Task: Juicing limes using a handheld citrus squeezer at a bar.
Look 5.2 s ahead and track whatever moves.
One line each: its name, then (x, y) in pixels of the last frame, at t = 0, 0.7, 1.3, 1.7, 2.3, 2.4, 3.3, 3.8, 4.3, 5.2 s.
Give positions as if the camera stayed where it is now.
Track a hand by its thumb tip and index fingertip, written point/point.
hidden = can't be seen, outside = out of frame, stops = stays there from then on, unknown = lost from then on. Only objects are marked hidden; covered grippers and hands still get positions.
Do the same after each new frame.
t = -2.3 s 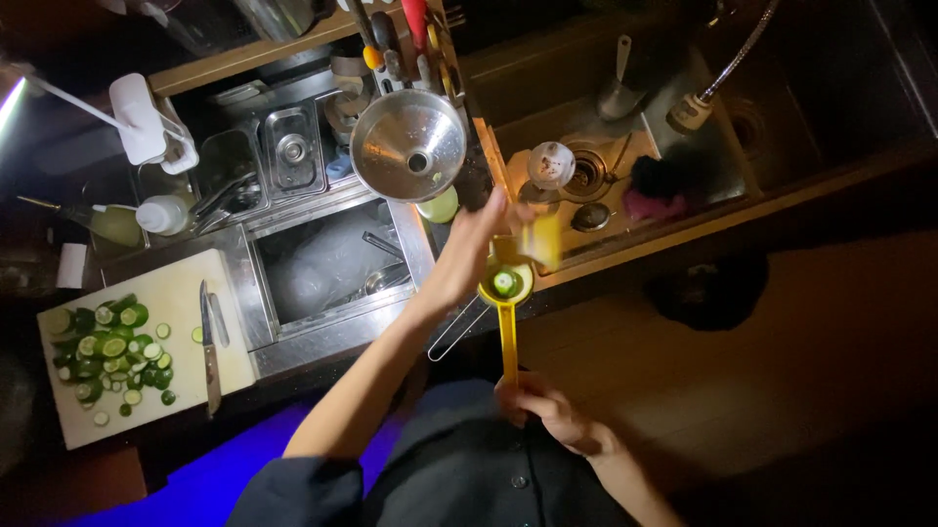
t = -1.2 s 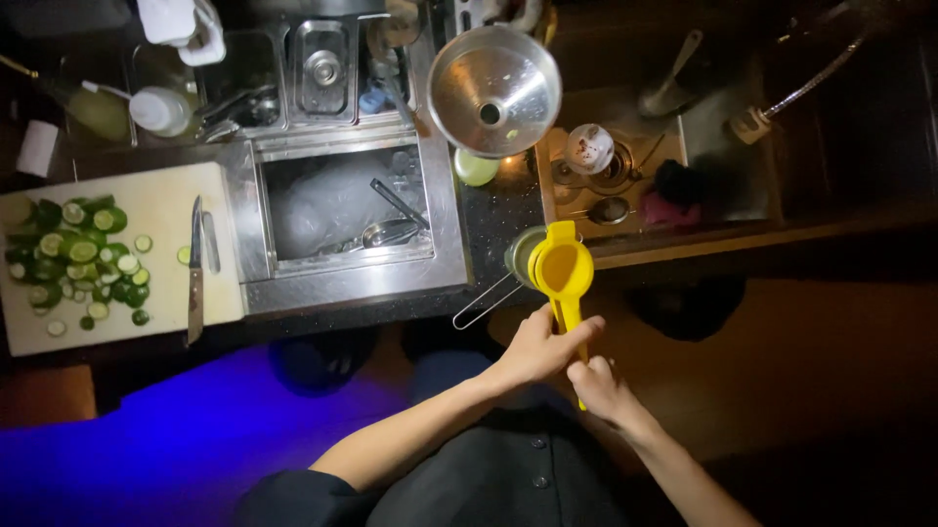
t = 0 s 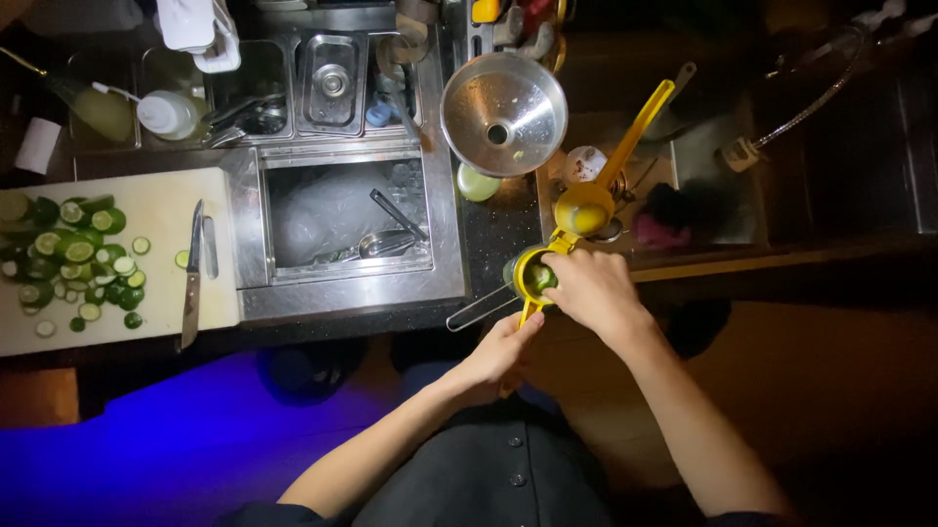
yellow citrus squeezer: (539, 271) (547, 270) (555, 277) (563, 283) (584, 288) (584, 286) (569, 288) (562, 287) (559, 287) (554, 297)
lime piece: (541, 277) (633, 265) hidden hidden hidden hidden hidden hidden hidden hidden
left hand: (541, 312)/(547, 325) (540, 313)/(530, 332) (543, 319)/(537, 337) (515, 342)/(518, 349) (122, 250)/(83, 250) (120, 250)/(88, 255) (135, 257)/(111, 251) (555, 304)/(553, 285) (581, 285)/(569, 270) (546, 345)/(539, 338)
right hand: (546, 284)/(548, 259) (637, 285)/(640, 284) (613, 384)/(611, 391) (518, 382)/(506, 391) (548, 383)/(533, 390) (546, 383)/(531, 389) (527, 389)/(513, 396) (516, 394)/(505, 393) (510, 395)/(503, 406) (550, 375)/(527, 376)

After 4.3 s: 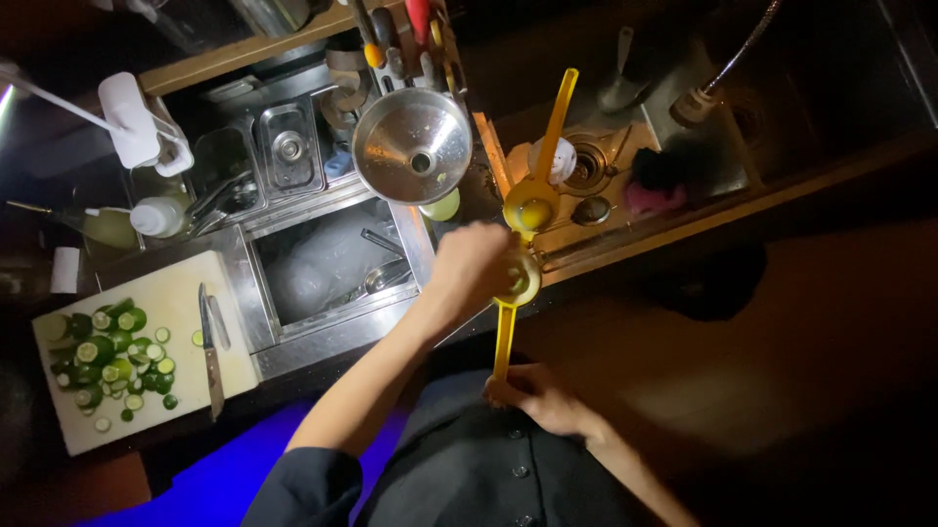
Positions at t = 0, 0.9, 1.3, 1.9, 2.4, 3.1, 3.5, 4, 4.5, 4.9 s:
yellow citrus squeezer: (516, 274) (506, 285) (503, 285) (507, 283) (503, 273) (502, 265) (496, 260) (505, 264) (530, 264) (533, 262)
lime piece: (514, 280) hidden hidden hidden hidden (498, 266) (890, 254) hidden hidden hidden
left hand: (522, 267)/(509, 255) (505, 333)/(506, 328) (527, 315)/(528, 329) (520, 309)/(521, 339) (500, 305)/(514, 325) (502, 307)/(498, 329) (495, 301)/(495, 330) (504, 312)/(511, 326) (253, 368)/(271, 365) (118, 340)/(90, 345)
right hand: (492, 389)/(492, 401) (533, 360)/(515, 366) (506, 401)/(494, 392) (486, 381)/(494, 374) (536, 314)/(520, 325) (497, 281)/(513, 263) (818, 273)/(864, 273) (570, 359)/(557, 358) (522, 353)/(506, 362) (523, 348)/(509, 358)

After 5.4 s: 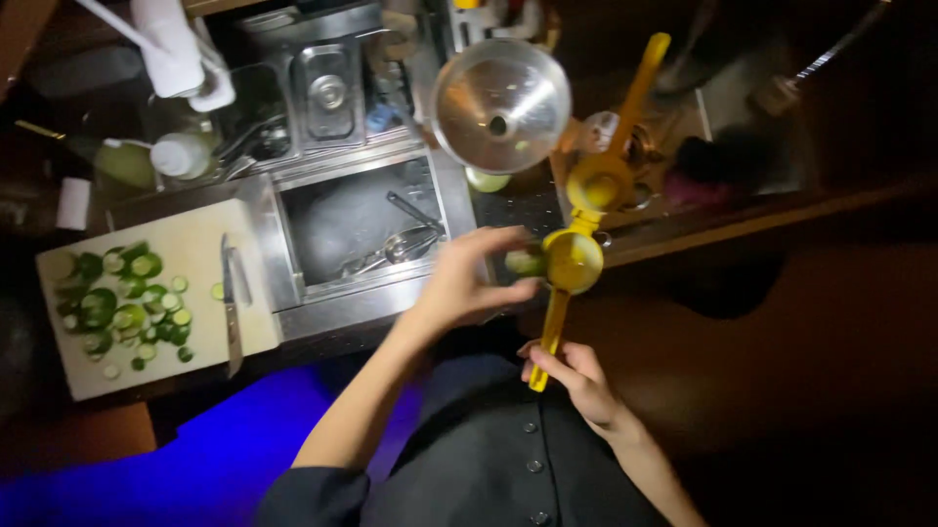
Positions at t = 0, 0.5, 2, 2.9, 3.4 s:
yellow citrus squeezer: (573, 259) (570, 257) (544, 277) (578, 277) (573, 276)
lime piece: (525, 262) (572, 259) hidden hidden hidden
left hand: (529, 287)/(525, 243) (581, 263)/(575, 251) (538, 302)/(556, 309) (601, 309)/(594, 323) (597, 301)/(591, 324)

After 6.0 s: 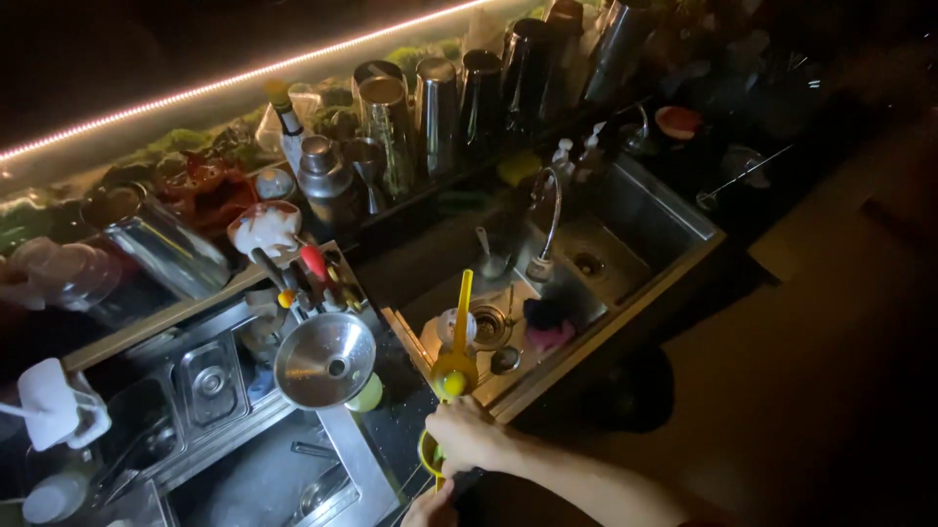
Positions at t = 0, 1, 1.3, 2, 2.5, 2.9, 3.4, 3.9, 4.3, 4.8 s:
yellow citrus squeezer: hidden (437, 441) (430, 437) (432, 450) (447, 434) (438, 445) (434, 433) (433, 445) (418, 462) (408, 472)
lime piece: (435, 452) outside hidden hidden hidden hidden hidden hidden hidden hidden
lime piece: hidden hidden hidden hidden hidden hidden (382, 466) (430, 456) (415, 467) hidden
right hand: (449, 476)/(446, 440) outside/(910, 429) (681, 446)/(686, 435) outside outside outside outside outside outside outside

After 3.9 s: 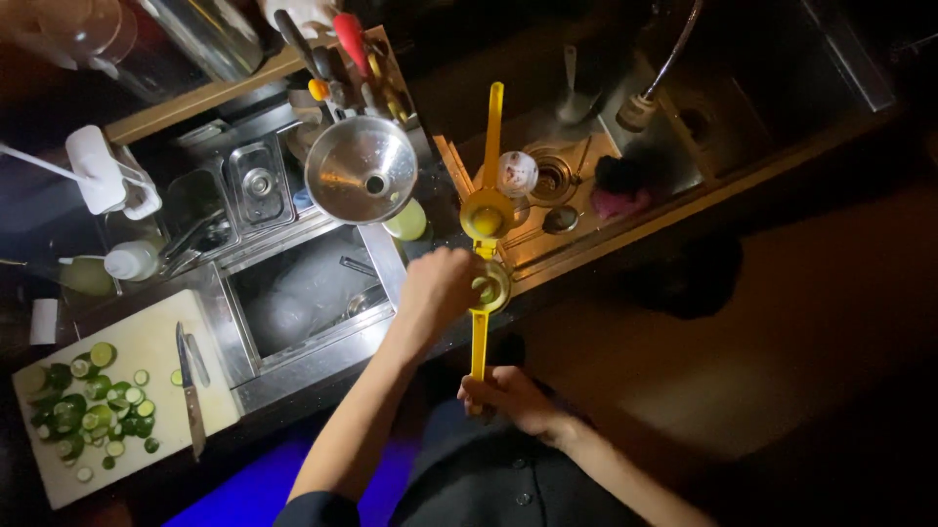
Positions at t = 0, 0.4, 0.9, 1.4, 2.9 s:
yellow citrus squeezer: (485, 281) (468, 292) (457, 299) (461, 303) (441, 284)
lime piece: (482, 288) (461, 298) hidden hidden (446, 287)
left hand: (485, 281)/(478, 280) (445, 155)/(464, 154) (446, 359)/(458, 360) (474, 324)/(480, 350) (445, 319)/(449, 344)
right hand: (468, 380)/(464, 395) (468, 395)/(456, 386) (493, 363)/(458, 359) (459, 397)/(467, 399) (448, 301)/(458, 283)

